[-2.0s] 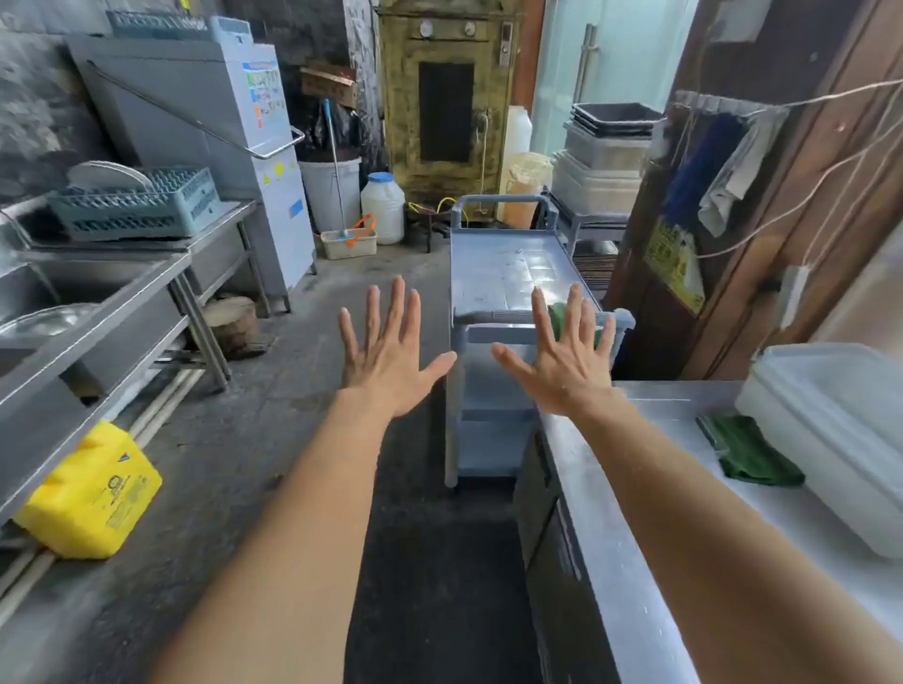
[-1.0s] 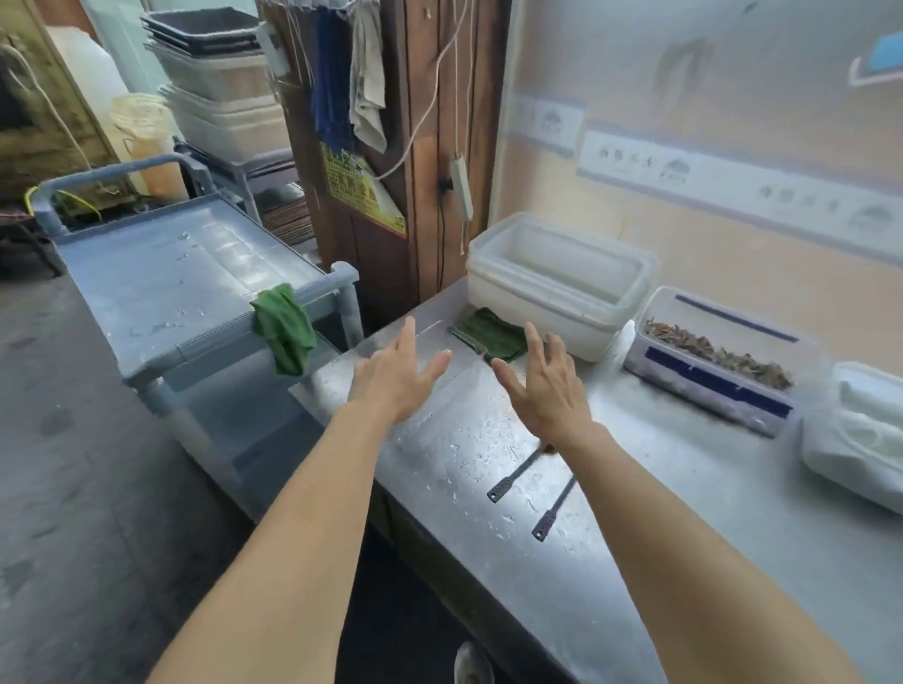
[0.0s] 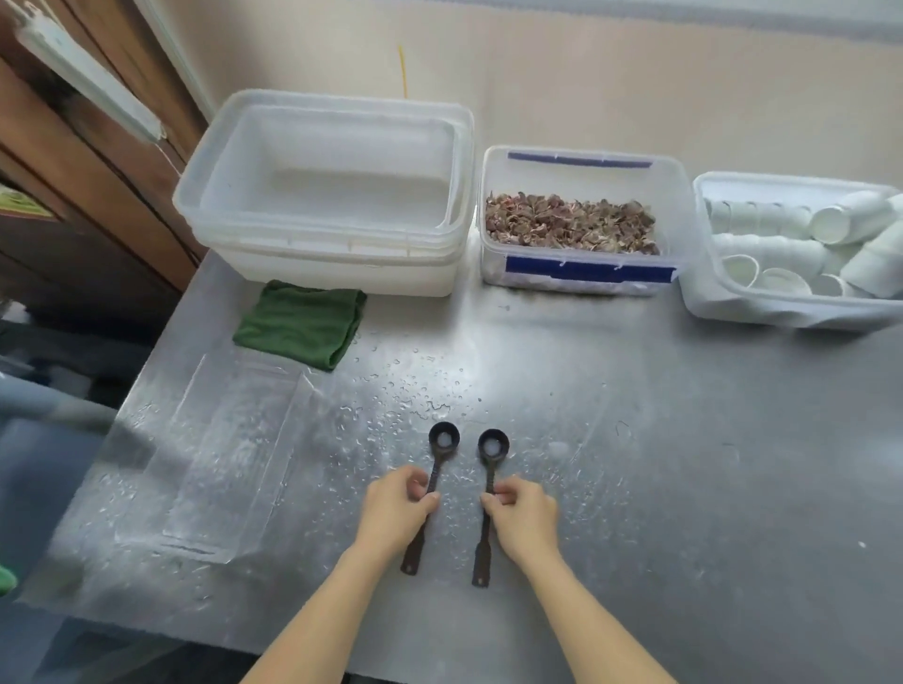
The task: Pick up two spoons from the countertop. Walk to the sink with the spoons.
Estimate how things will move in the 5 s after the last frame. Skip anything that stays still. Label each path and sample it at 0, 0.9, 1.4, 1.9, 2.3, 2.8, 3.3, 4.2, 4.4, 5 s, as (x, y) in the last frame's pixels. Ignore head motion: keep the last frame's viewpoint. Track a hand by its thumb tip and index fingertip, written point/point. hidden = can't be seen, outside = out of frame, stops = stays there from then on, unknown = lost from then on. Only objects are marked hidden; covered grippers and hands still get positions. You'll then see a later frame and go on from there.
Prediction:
dark brown long-handled spoon: (427, 494) (422, 495) (473, 526) outside outside hidden hidden hidden hidden hidden
dark brown long-handled spoon: (487, 505) (486, 513) (549, 572) outside outside outside hidden hidden hidden hidden
left hand: (437, 495)/(428, 485) (420, 494)/(419, 487) (481, 533)/(486, 522) outside outside unknown
right hand: (483, 497)/(486, 493) (477, 505)/(476, 496) (553, 570)/(564, 559) outside outside unknown

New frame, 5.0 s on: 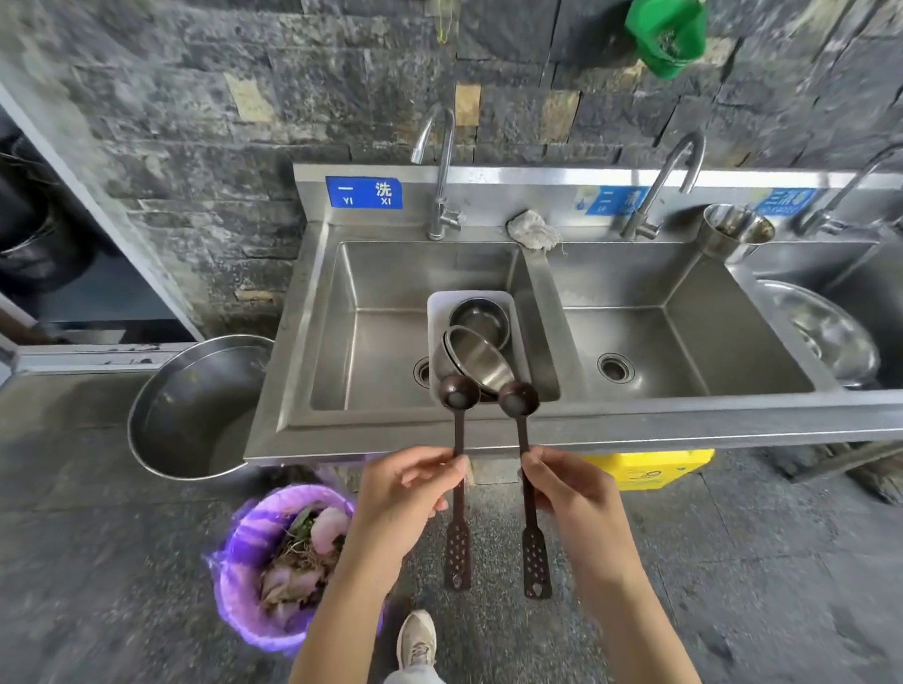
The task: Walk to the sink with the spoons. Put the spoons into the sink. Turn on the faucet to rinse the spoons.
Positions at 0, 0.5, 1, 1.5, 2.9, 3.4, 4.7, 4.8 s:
dark brown long-handled spoon: (459, 481) (438, 381) (451, 298) (419, 303) (363, 328) (363, 327) stops
dark brown long-handled spoon: (528, 488) (515, 382) (502, 298) (458, 301) (387, 335) (384, 331) (387, 295) (387, 295)
left hand: (465, 462)/(462, 452) (443, 369)/(444, 367) (453, 294)/(452, 293) (420, 298)/(419, 300) (364, 331)/(361, 329) (366, 332)/(361, 329) (439, 239)/(427, 198) (440, 238)/(428, 196)
right hand: (525, 459)/(519, 463) (515, 365)/(509, 371) (498, 290)/(496, 290) (458, 296)/(456, 297) (388, 333)/(388, 329) (382, 326)/(384, 328) (443, 227)/(443, 223) (441, 222)/(447, 222)

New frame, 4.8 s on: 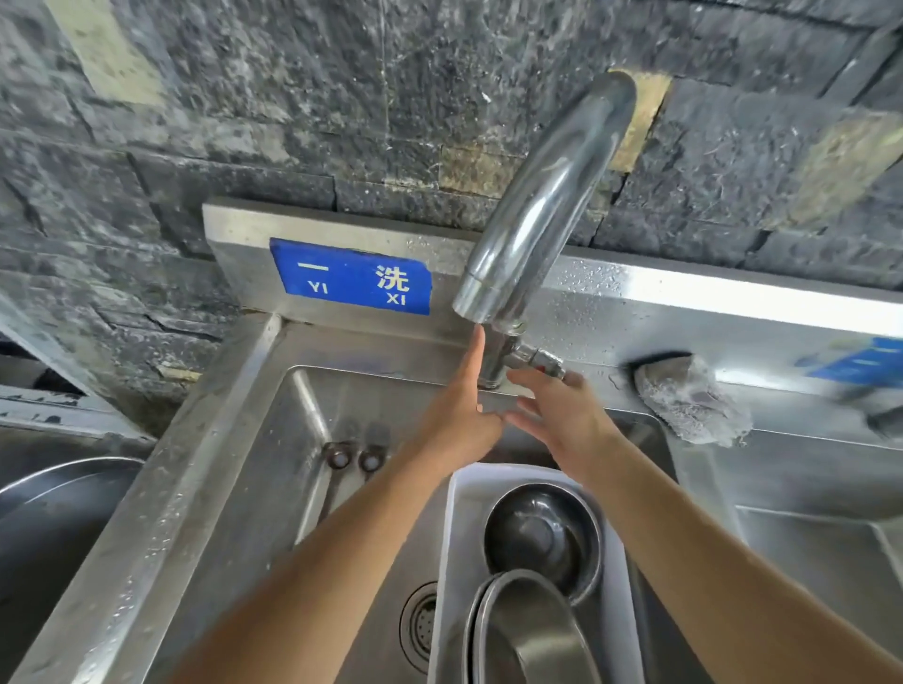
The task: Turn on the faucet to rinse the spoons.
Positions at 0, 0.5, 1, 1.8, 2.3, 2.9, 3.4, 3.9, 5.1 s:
dark brown long-handled spoon: (368, 470) (368, 470) (368, 470) (368, 470) (368, 470) (368, 470) (368, 470) (368, 470) (358, 504)
left hand: (496, 414)/(485, 318) (512, 424)/(494, 325) (514, 427)/(491, 326) (517, 417)/(495, 321) (517, 419)/(496, 326) (432, 439)/(417, 413) (329, 492)/(335, 471) (330, 510)/(338, 497) (346, 506)/(356, 491)
right hand: (505, 374)/(517, 371) (526, 355)/(532, 370) (544, 375)/(540, 375) (552, 386)/(554, 383) (539, 378)/(552, 381) (429, 448)/(424, 441) (369, 458)/(360, 450) (357, 463)/(345, 468) (364, 489)/(363, 489)

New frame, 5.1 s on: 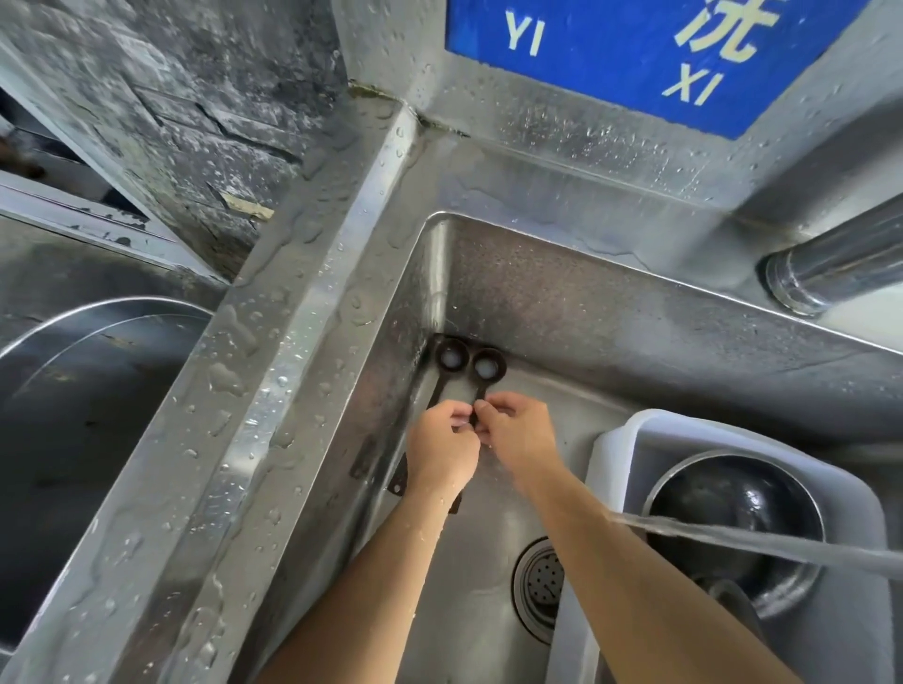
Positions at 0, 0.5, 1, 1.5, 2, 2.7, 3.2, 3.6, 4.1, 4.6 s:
dark brown long-handled spoon: (473, 423) (478, 422) (493, 465) (687, 628) outside hidden hidden hidden hidden outside
left hand: (460, 425)/(472, 407) (468, 409)/(476, 400) (493, 430)/(500, 430) (675, 576)/(687, 531) outside unknown
right hand: (482, 407)/(479, 404) (488, 392)/(479, 397) (499, 407)/(474, 420) (664, 502)/(647, 526) outside unknown

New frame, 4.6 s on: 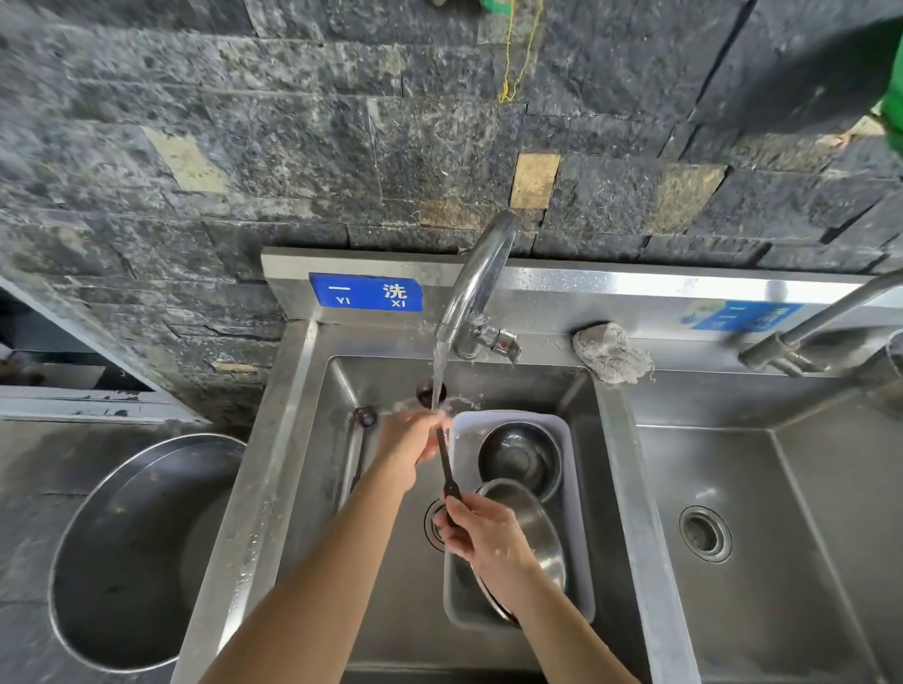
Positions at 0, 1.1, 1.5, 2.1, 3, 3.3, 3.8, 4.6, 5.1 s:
dark brown long-handled spoon: (443, 451) (428, 389) (438, 478) (441, 468) (427, 332) (427, 288) (431, 381) (445, 481) (439, 483)
left hand: (441, 418)/(446, 419) (438, 360)/(437, 353) (443, 456)/(438, 446) (443, 449)/(445, 437) (426, 313)/(421, 296) (425, 263)/(419, 246) (430, 358)/(429, 341) (451, 457)/(444, 444) (441, 451)/(434, 438)
right hand: (445, 504)/(436, 512) (430, 438)/(413, 440) (445, 532)/(426, 531) (440, 542)/(443, 541) (432, 397)/(435, 392) (432, 363)/(435, 353) (428, 445)/(429, 445) (445, 543)/(434, 571) (448, 531)/(427, 550)

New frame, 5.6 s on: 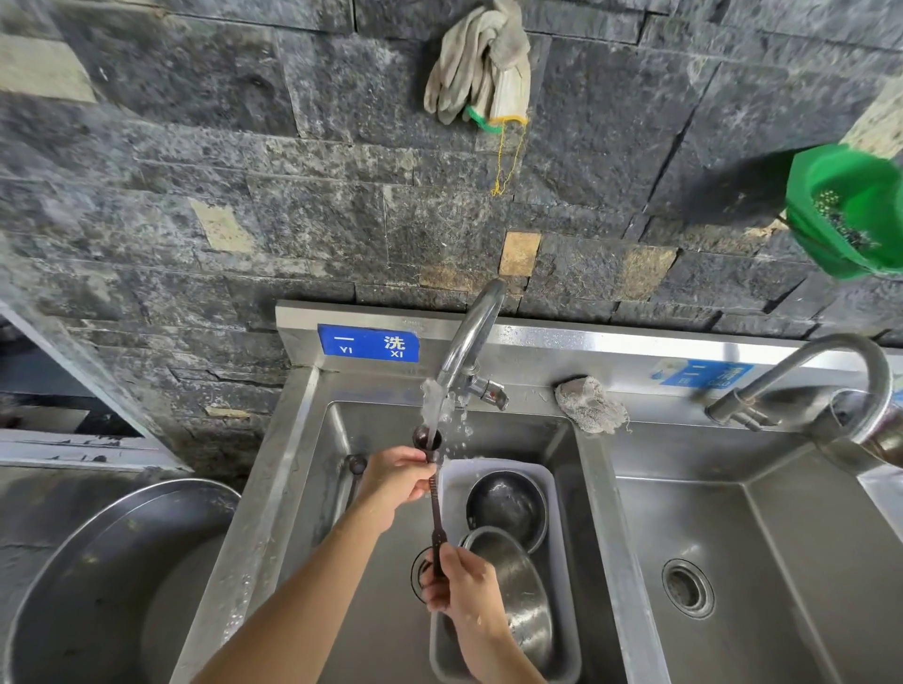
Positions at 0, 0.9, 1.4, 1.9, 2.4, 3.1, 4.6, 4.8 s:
dark brown long-handled spoon: (435, 501) (432, 349) (433, 453) (462, 508) (603, 529) (715, 528) (623, 534) (625, 532)
left hand: (435, 475)/(429, 462) (433, 327)/(426, 315) (436, 425)/(430, 413) (454, 478)/(447, 474) (599, 506)/(596, 498) (718, 509)/(704, 508) (620, 534)/(623, 533) (626, 535)/(627, 533)
right hand: (446, 555)/(425, 570) (439, 398)/(418, 404) (439, 494)/(417, 497) (478, 545)/(461, 554) (626, 587)/(629, 592) (719, 543)/(721, 533) (629, 545)/(633, 547) (634, 546)/(638, 544)

